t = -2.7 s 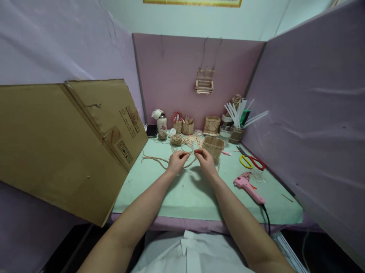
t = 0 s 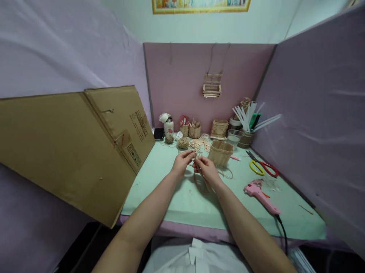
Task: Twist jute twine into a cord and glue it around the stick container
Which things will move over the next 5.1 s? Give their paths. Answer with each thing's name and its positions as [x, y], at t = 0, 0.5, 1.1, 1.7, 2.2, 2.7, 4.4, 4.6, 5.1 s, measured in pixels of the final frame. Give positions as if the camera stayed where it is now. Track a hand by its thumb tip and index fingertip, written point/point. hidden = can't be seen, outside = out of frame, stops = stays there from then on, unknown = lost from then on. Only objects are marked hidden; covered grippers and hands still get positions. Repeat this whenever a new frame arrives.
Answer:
twisted jute cord: [196, 158] [195, 162] [199, 178] [198, 180] [191, 163] [180, 144] [230, 160] [221, 165] [215, 166]
twisted jute cord: [196, 167] [196, 173] [201, 186] [199, 186] [192, 172] [180, 144] [222, 165] [213, 170] [208, 170]
large ball of jute twine: [183, 143] [183, 143] [183, 143] [183, 143] [183, 143] [183, 143] [184, 141] [183, 142] [161, 132]
left hand: [194, 151]/[195, 151] [198, 157]/[197, 157] [200, 159]/[200, 161] [203, 160]/[201, 163] [191, 145]/[189, 147] [147, 116]/[151, 120] [190, 141]/[182, 139] [187, 144]/[181, 139] [163, 137]/[163, 130]
right hand: [195, 158]/[195, 162] [195, 160]/[193, 164] [201, 157]/[200, 158] [202, 155]/[203, 159] [189, 165]/[189, 161] [203, 158]/[201, 162] [227, 148]/[224, 158] [219, 154]/[216, 166] [215, 155]/[210, 167]

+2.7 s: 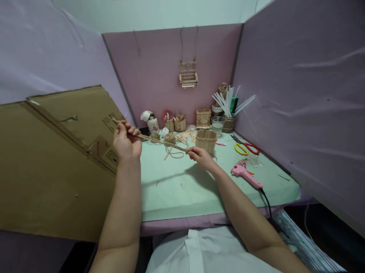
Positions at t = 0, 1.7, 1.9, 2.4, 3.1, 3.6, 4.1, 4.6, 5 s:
twisted jute cord: [163, 143] [212, 149] [205, 156] [200, 158] [193, 170] [195, 182] [190, 174] [192, 169] [181, 158]
twisted jute cord: [163, 143] [206, 162] [197, 168] [193, 169] [198, 182] [200, 189] [194, 178] [197, 176] [190, 150]
large ball of jute twine: [170, 139] [171, 137] [170, 138] [146, 133] stops
left hand: [120, 119]/[124, 123] [176, 137]/[168, 136] [174, 140]/[167, 136] [148, 137]/[147, 130] [198, 142]/[196, 153] [187, 150]/[188, 151] [174, 145]/[175, 143] [170, 144]/[170, 142] [155, 143]/[157, 142]
right hand: [189, 152]/[188, 155] [208, 138]/[207, 148] [202, 145]/[200, 157] [198, 146]/[196, 159] [197, 145]/[198, 153] [201, 143]/[198, 148] [183, 156]/[184, 156] [180, 156]/[180, 159] [174, 133]/[173, 136]

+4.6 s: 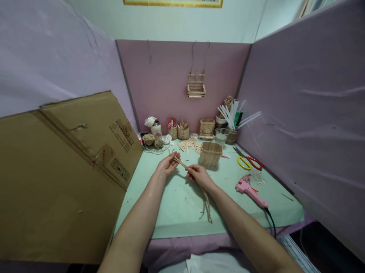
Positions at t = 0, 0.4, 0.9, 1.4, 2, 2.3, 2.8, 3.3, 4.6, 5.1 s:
scissors with red and yellow handles: [247, 161] [247, 161] [247, 161] [247, 161] [247, 161] [247, 161] [247, 160] [248, 159] [203, 181] [203, 182]
twisted jute cord: [197, 182] [185, 169] [186, 174] [189, 162] [193, 173] [193, 172] [194, 172] [193, 173] [188, 180] [188, 180]
twisted jute cord: [201, 190] [196, 162] [176, 150] stops
left hand: [174, 154]/[175, 152] [159, 152]/[162, 151] [164, 148]/[167, 148] [188, 156]/[191, 162] [180, 153]/[182, 155] [183, 155]/[183, 157] [183, 157]/[181, 157] [181, 157]/[179, 157] [192, 162]/[191, 164] [192, 163]/[191, 165]
right hand: [186, 168]/[186, 171] [182, 144]/[180, 147] [167, 137]/[167, 139] [188, 151]/[187, 156] [208, 178]/[207, 181] [224, 166]/[223, 168] [249, 161]/[253, 164] [241, 154]/[247, 159] [197, 183]/[201, 188] [198, 183]/[204, 190]

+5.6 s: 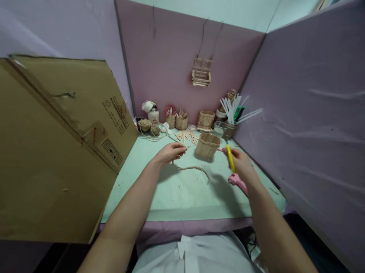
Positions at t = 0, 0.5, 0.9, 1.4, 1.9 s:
scissors with red and yellow handles: [230, 155] [235, 154] [241, 156] stops
twisted jute cord: [191, 168] [192, 167] [202, 168] [188, 162] [214, 171]
left hand: [189, 149]/[186, 150] [188, 149]/[186, 149] [196, 150]/[193, 150] [194, 146]/[191, 142] [211, 147]/[211, 144]
right hand: [222, 149]/[224, 156] [235, 155]/[241, 154] [207, 149]/[205, 148] [190, 157]/[189, 160] [193, 161]/[193, 164]

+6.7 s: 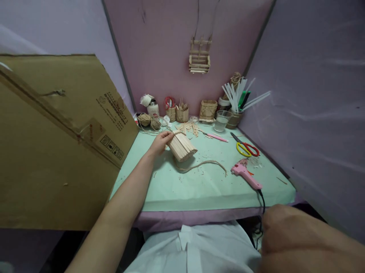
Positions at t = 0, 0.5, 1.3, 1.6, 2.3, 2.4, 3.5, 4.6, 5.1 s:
pink hot glue gun: [245, 174] [245, 174] [240, 170] [240, 170] [226, 154] [221, 156] [200, 167] stops

